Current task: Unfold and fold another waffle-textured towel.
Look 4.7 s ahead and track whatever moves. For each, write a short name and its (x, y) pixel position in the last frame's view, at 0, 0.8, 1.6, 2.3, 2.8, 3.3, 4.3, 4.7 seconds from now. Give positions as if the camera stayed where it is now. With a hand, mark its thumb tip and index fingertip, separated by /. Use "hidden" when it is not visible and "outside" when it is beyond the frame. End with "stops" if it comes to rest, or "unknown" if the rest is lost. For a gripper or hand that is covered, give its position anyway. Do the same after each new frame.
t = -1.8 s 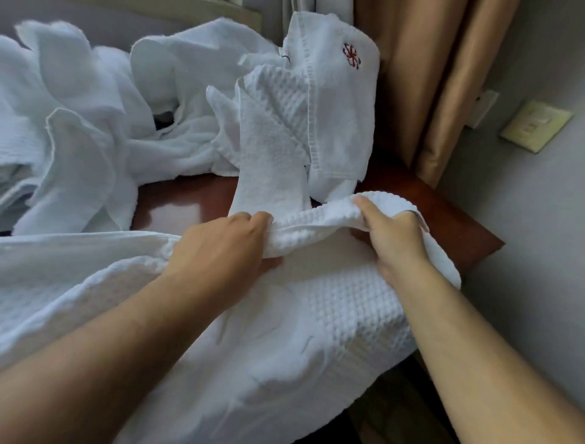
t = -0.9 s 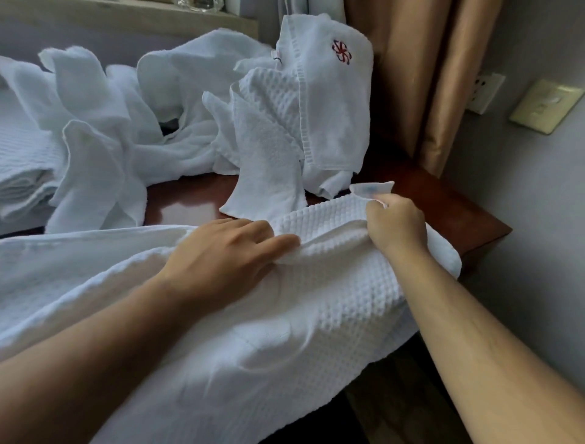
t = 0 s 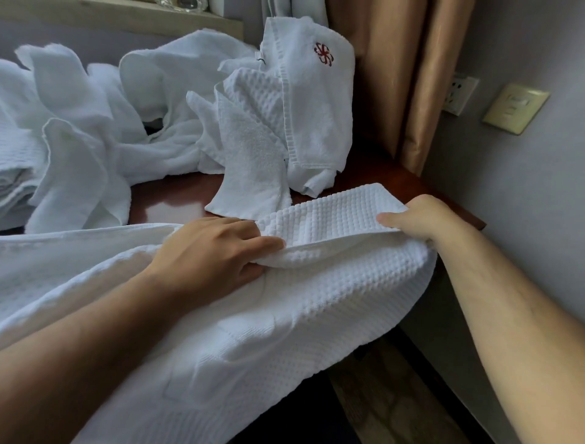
white waffle-textured towel: (224, 325) (227, 325) (213, 326) (137, 375) (72, 405) (65, 432) outside outside
left hand: (268, 259)/(281, 243) (266, 258)/(279, 244) (233, 263)/(211, 239) outside outside outside outside outside
right hand: (377, 216)/(403, 214) (389, 187)/(396, 188) (297, 228)/(328, 202) (11, 304)/(40, 249) outside outside outside outside

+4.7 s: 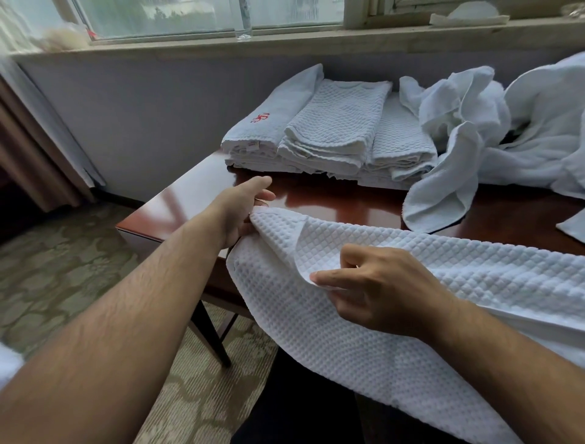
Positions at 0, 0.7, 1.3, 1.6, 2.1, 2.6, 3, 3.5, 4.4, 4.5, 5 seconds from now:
white waffle-textured towel: (416, 348) (427, 329) (452, 329) (441, 307) (422, 288) (393, 313) (394, 305) (399, 310) (467, 308) (470, 308) (505, 319)
left hand: (270, 185)/(274, 199) (252, 231)/(280, 209) (312, 213)/(291, 228) (316, 200)/(291, 210) (281, 186)/(275, 181) (254, 191)/(251, 216) (237, 200)/(241, 184) (251, 208)/(253, 199) (411, 253)/(413, 248) (416, 257)/(411, 253) (524, 255)/(536, 237)
right hand: (330, 296)/(314, 284) (351, 244)/(348, 244) (398, 230)/(412, 235) (394, 212)/(418, 228) (363, 207)/(373, 199) (321, 228)/(328, 232) (322, 229)/(324, 237) (323, 249)/(320, 246) (526, 277)/(512, 265) (522, 277)/(516, 275) outside

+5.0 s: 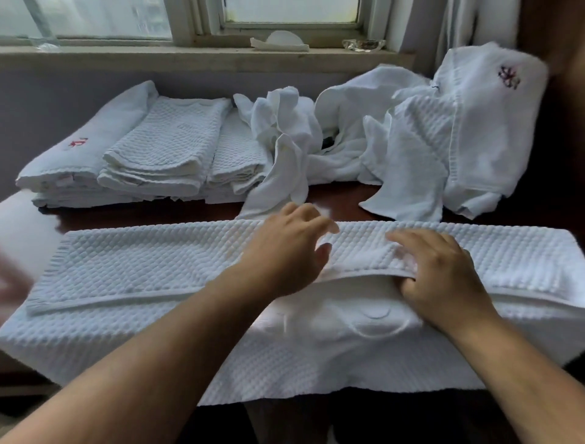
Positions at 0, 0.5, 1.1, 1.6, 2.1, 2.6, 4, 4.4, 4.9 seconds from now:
white waffle-textured towel: (334, 298) (380, 311) (375, 320) (383, 323) (348, 330) (281, 317) (294, 294) (333, 294) (335, 292)
left hand: (332, 242)/(339, 225) (446, 257)/(440, 222) (469, 291)/(451, 279) (492, 271)/(472, 274) (414, 277)/(416, 260) (219, 278)/(215, 240) (218, 215)/(218, 204) (389, 223)/(382, 208) (393, 223)/(380, 202)
right hand: (409, 274)/(389, 236) (557, 258)/(549, 228) outside/(577, 226) (563, 239)/(559, 222) (514, 226)/(510, 210) (304, 265)/(331, 227) (291, 214)/(308, 209) (480, 223)/(482, 218) (461, 207)/(469, 211)

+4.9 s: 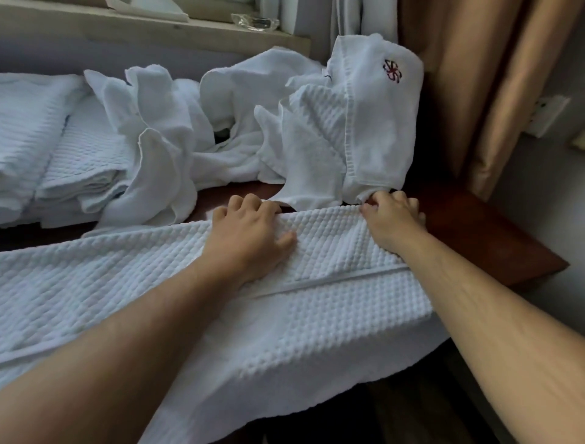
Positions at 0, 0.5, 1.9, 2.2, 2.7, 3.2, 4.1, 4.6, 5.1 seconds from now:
white waffle-textured towel: (242, 311) (250, 322) (219, 341) (214, 335) (149, 360) (126, 418) (60, 394) (77, 363) (90, 383)
left hand: (295, 229)/(282, 205) (340, 301)/(333, 256) (285, 276)/(286, 235) (191, 284)/(195, 245) outside outside outside outside outside
right hand: (362, 202)/(370, 204) (405, 218)/(419, 240) (355, 234)/(380, 213) (246, 261)/(270, 224) (11, 316)/(62, 252) outside outside outside outside

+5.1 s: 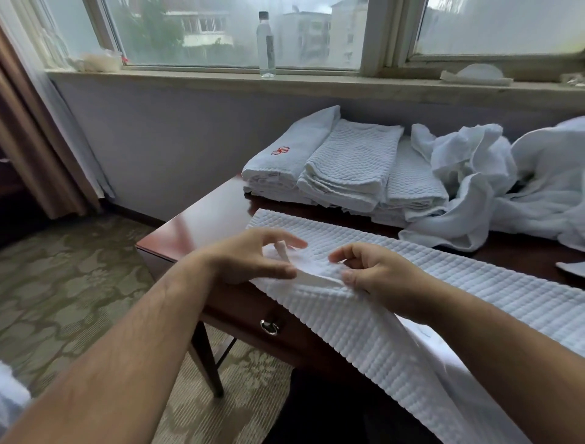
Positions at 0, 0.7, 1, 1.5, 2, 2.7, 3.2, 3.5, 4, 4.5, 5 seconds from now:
white waffle-textured towel: (425, 334) (428, 297) (408, 288) (427, 306) (478, 319) (468, 303) (494, 319) (546, 338) (560, 338) (574, 354) (559, 348)
left hand: (301, 272)/(307, 249) (292, 201)/(288, 211) (283, 206)/(271, 217) (360, 243)/(355, 227) (439, 273)/(430, 269) (419, 240)/(396, 246) outside/(575, 280) outside outside/(584, 304) outside outside
right hand: (336, 275)/(327, 263) (371, 242)/(383, 263) (360, 231)/(373, 241) (379, 250)/(389, 246) (468, 274)/(479, 291) (527, 279)/(578, 288) outside outside outside outside outside

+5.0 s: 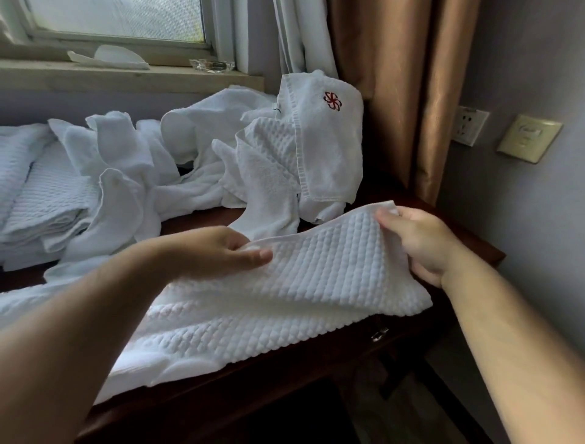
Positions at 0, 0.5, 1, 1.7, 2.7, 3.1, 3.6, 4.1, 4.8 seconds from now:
white waffle-textured towel: (206, 316) (178, 298) (175, 296) (182, 324) (197, 309) (176, 320) (114, 341) (77, 365) (47, 366)
left hand: (277, 247)/(243, 270) (305, 331)/(291, 305) (293, 320)/(291, 310) (285, 314)/(282, 262) (281, 275)/(273, 241) (215, 293)/(210, 251) outside outside outside
right hand: (375, 211)/(361, 222) (381, 246)/(396, 264) (401, 250)/(402, 266) (399, 248)/(404, 270) (369, 216)/(381, 226) (293, 238)/(301, 235) outside/(49, 296) outside outside

